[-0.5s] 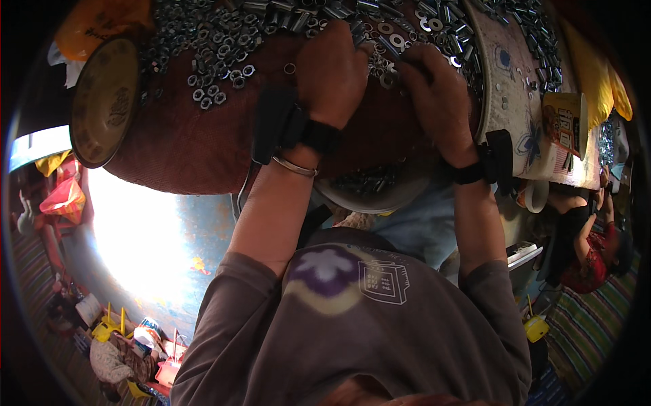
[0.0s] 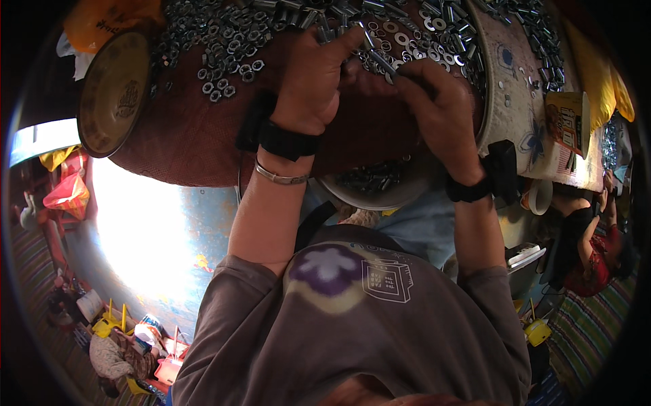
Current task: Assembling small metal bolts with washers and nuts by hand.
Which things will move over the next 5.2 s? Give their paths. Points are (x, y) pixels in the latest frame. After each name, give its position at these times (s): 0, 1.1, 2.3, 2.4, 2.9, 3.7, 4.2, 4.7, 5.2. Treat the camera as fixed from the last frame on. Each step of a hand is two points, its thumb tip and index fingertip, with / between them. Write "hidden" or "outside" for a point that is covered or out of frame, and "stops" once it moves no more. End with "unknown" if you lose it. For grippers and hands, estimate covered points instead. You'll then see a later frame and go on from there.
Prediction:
bunch of silver metal bolts: (348, 35) (302, 120) (323, 139) (324, 138) (329, 123) (319, 111) (314, 116) (308, 125) (306, 124)
left hand: (361, 31)/(359, 31) (321, 126)/(327, 128) (344, 156)/(335, 146) (343, 156)/(335, 146) (344, 143)/(338, 130) (334, 130)/(328, 123) (332, 135)/(324, 128) (326, 143)/(320, 133) (321, 144)/(316, 136)
right hand: (402, 84)/(402, 77) (339, 123)/(343, 117) (391, 88)/(402, 80) (391, 90)/(402, 83) (365, 111)/(368, 95) (362, 74)/(362, 67) (354, 108)/(350, 94) (348, 115)/(343, 105) (346, 125)/(339, 105)

